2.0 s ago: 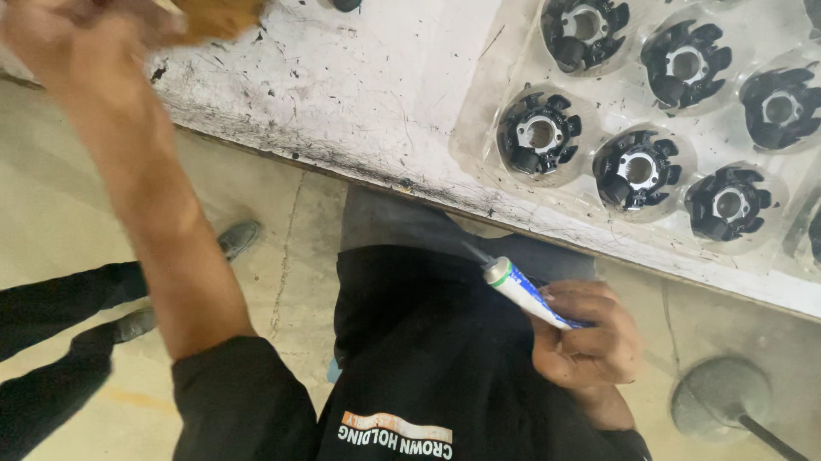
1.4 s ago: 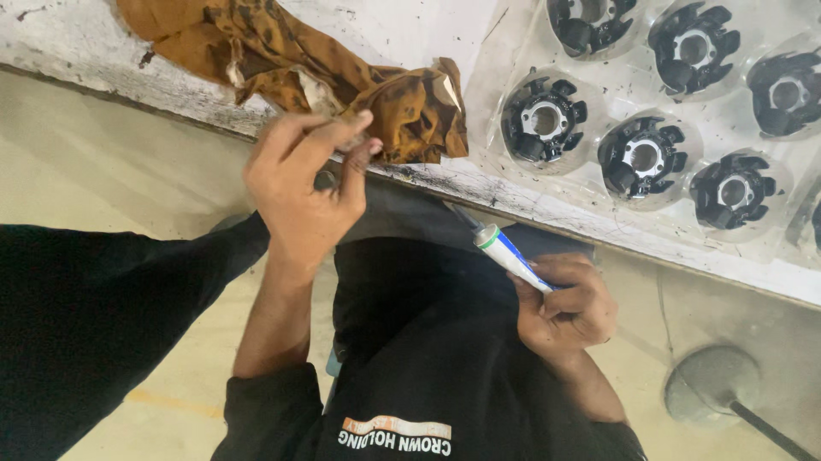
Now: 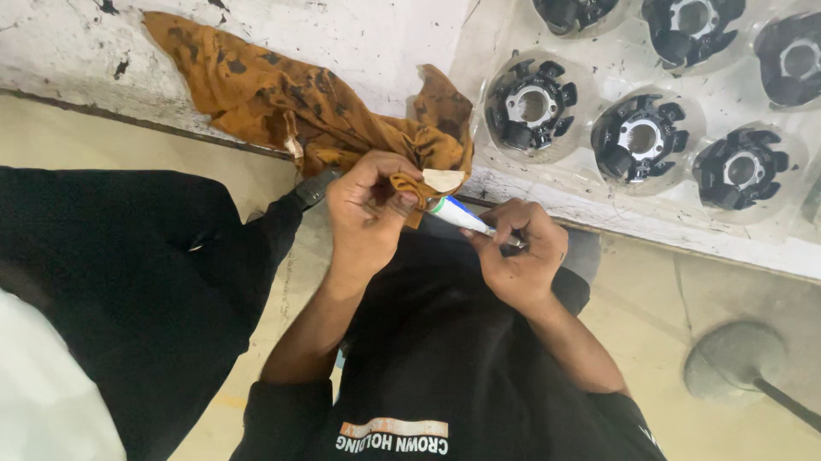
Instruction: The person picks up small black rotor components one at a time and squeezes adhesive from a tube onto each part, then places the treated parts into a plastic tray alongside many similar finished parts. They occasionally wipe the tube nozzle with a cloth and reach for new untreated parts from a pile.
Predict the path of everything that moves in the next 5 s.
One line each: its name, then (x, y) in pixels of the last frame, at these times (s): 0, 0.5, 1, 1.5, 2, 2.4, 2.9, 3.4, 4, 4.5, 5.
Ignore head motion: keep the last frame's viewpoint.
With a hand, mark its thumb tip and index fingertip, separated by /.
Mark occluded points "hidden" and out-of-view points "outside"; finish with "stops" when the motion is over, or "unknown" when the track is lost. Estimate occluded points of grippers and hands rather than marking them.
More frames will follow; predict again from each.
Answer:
white and blue adhesive tube: (462, 216) (453, 223) (453, 232) (451, 232) (450, 237) (438, 240) (440, 238) (444, 237) (445, 242) (450, 243) (455, 242)
stained orange cloth: (321, 115) (325, 117) (340, 121) (347, 133) (348, 135) (337, 131) (339, 129) (339, 129) (343, 130) (348, 132) (350, 135)
left hand: (419, 190)/(414, 176) (380, 195)/(383, 180) (407, 199)/(390, 196) (407, 209)/(399, 202) (420, 218)/(410, 201) (404, 200)/(402, 185) (397, 191)/(397, 180) (404, 192)/(401, 182) (407, 188)/(408, 180) (414, 194)/(416, 182) (422, 193)/(425, 183)
right hand: (472, 228)/(504, 234) (495, 241)/(513, 208) (476, 247)/(481, 242) (490, 233)/(478, 232) (477, 237)/(468, 236) (451, 267)/(457, 259) (477, 256)/(475, 263) (453, 277)/(451, 272) (466, 262)/(465, 269) (452, 279)/(451, 278) (455, 270)/(451, 278)

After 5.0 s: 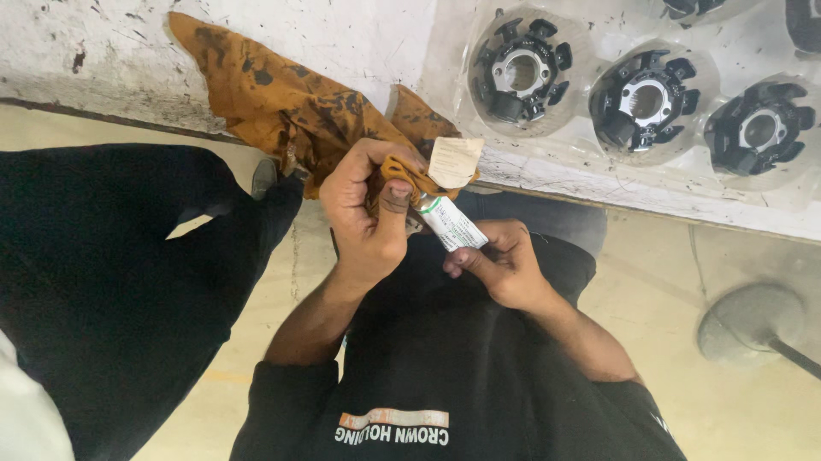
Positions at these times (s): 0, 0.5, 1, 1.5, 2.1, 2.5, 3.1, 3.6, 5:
white and blue adhesive tube: (449, 224) (449, 229) (447, 228) (444, 230) (448, 235) (446, 240) (449, 236) (444, 236) (426, 222)
stained orange cloth: (323, 118) (327, 119) (327, 119) (327, 119) (332, 122) (332, 122) (334, 122) (334, 121) (347, 111)
left hand: (406, 176)/(410, 164) (406, 179)/(412, 170) (412, 187)/(415, 170) (402, 185)/(406, 171) (408, 194)/(412, 181) (411, 199)/(413, 185) (410, 197)/(414, 183) (402, 191)/(407, 177) (360, 149)/(384, 147)
right hand: (452, 252)/(449, 260) (469, 244)/(453, 252) (451, 258)/(446, 256) (463, 242)/(460, 248) (457, 254)/(450, 256) (446, 268)/(445, 262) (452, 255)/(442, 257) (469, 246)/(441, 253) (458, 259)/(477, 265)

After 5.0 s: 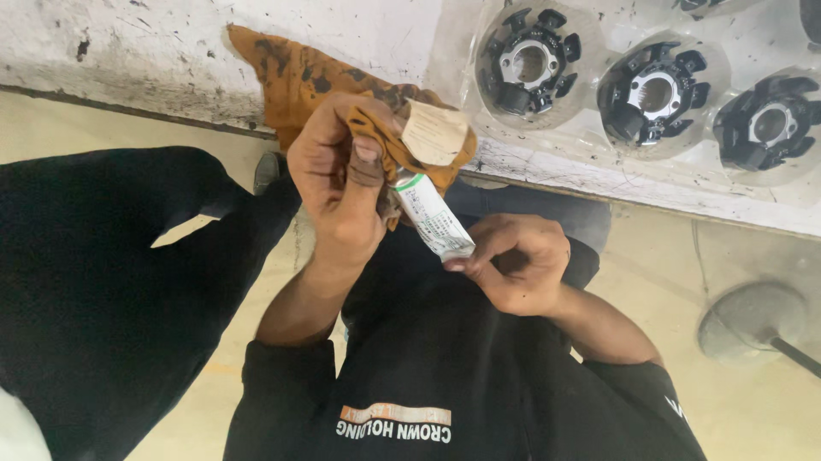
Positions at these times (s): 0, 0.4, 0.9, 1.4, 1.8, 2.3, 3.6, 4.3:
white and blue adhesive tube: (431, 215) (442, 223) (456, 240) (443, 253) (438, 253) (454, 217) (458, 202) (498, 177)
stained orange cloth: (353, 100) (352, 99) (367, 115) (379, 121) (386, 132) (368, 136) (361, 138) outside
left hand: (366, 138)/(390, 138) (380, 148)/(399, 142) (419, 143)/(431, 149) (415, 147)/(429, 154) (379, 159)/(398, 157) (364, 177)/(370, 153) (365, 173)/(365, 161) outside
right hand: (462, 253)/(481, 259) (480, 254)/(512, 254) (470, 288)/(455, 287) (442, 291)/(426, 304) (435, 329)/(433, 297) (497, 273)/(491, 207) (464, 212)/(494, 217) (525, 192)/(514, 164)

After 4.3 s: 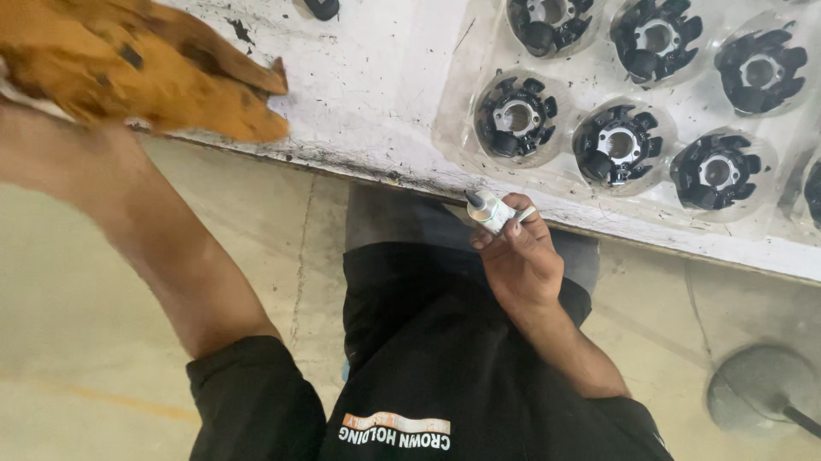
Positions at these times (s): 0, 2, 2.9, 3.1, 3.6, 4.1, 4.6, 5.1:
white and blue adhesive tube: (493, 214) (553, 227) (589, 268) (595, 267) (584, 264) (580, 271) (581, 269) (588, 267)
stained orange cloth: (128, 67) (131, 27) stops
small black rotor component: hidden outside (489, 196) (492, 204) (502, 205) stops
left hand: (32, 10)/outside outside (503, 218)/(491, 158) (498, 216)/(495, 174) (504, 221)/(505, 173) (500, 226)/(510, 176) (501, 221)/(506, 170) (510, 232)/(510, 179)
right hand: (516, 226)/(507, 203) (566, 245)/(573, 219) (595, 286)/(643, 283) (601, 283)/(646, 285) (592, 272)/(636, 286) (576, 306)/(620, 298) (569, 311)/(622, 298) (593, 291)/(641, 296)

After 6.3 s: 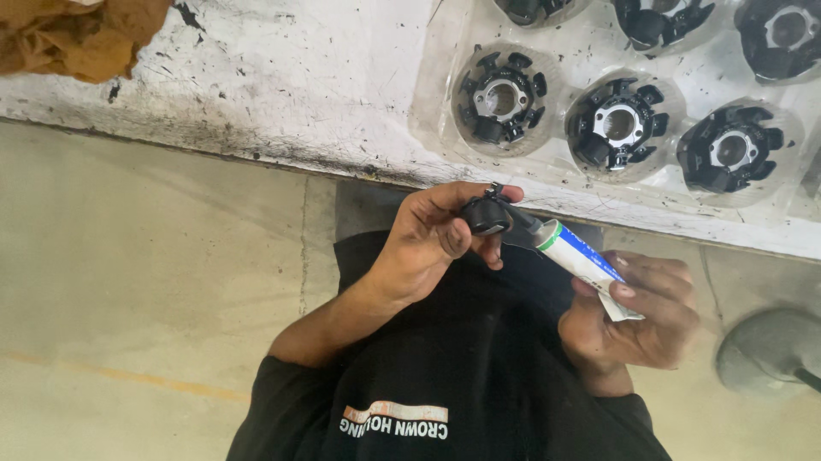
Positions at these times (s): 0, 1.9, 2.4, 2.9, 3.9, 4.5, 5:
white and blue adhesive tube: (577, 259) (627, 237) (617, 234) (636, 226) (608, 271) (607, 275) (608, 278)
right hand: (587, 267)/(627, 288) (643, 255)/(682, 265) (631, 252)/(670, 258) (637, 254)/(676, 249) (605, 287)/(651, 294) (605, 288)/(651, 298) (611, 292)/(656, 304)

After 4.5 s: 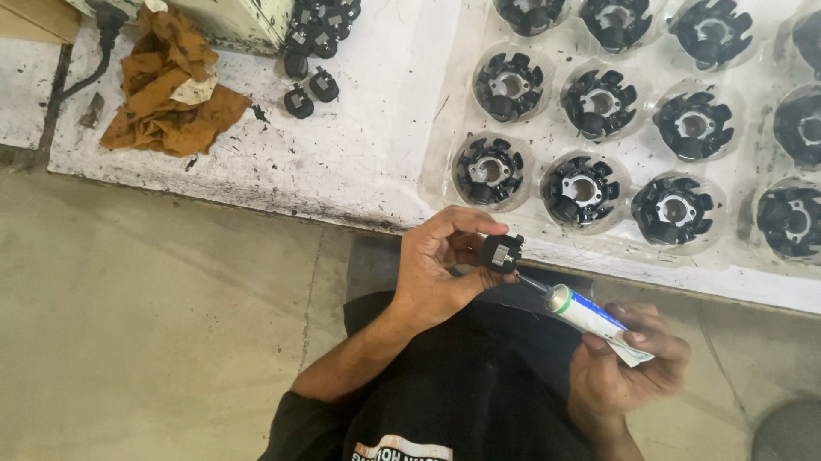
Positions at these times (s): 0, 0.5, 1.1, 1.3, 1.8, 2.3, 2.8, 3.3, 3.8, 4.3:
white and blue adhesive tube: (590, 319) (591, 320) (578, 320) (577, 317) (577, 320) (591, 348) (588, 332) (589, 332) (587, 331) (608, 335)
small black rotor component: (500, 254) (506, 255) (498, 253) (501, 252) (513, 253) (516, 258) (514, 258) (515, 257) (511, 254) (520, 266)
left hand: (509, 270)/(503, 231) (509, 276)/(509, 232) (506, 271)/(500, 231) (506, 272)/(504, 231) (509, 275)/(516, 229) (512, 277)/(518, 232) (511, 279)/(519, 233) (514, 280)/(520, 231) (512, 277)/(517, 229) (521, 289)/(524, 243)
right hand: (589, 330)/(630, 338) (594, 332)/(635, 343) (586, 333)/(625, 338) (586, 333)/(624, 337) (584, 332)/(626, 341) (610, 345)/(649, 368) (594, 340)/(637, 362) (581, 350)/(632, 367) (580, 355)/(629, 368) (618, 342)/(654, 366)

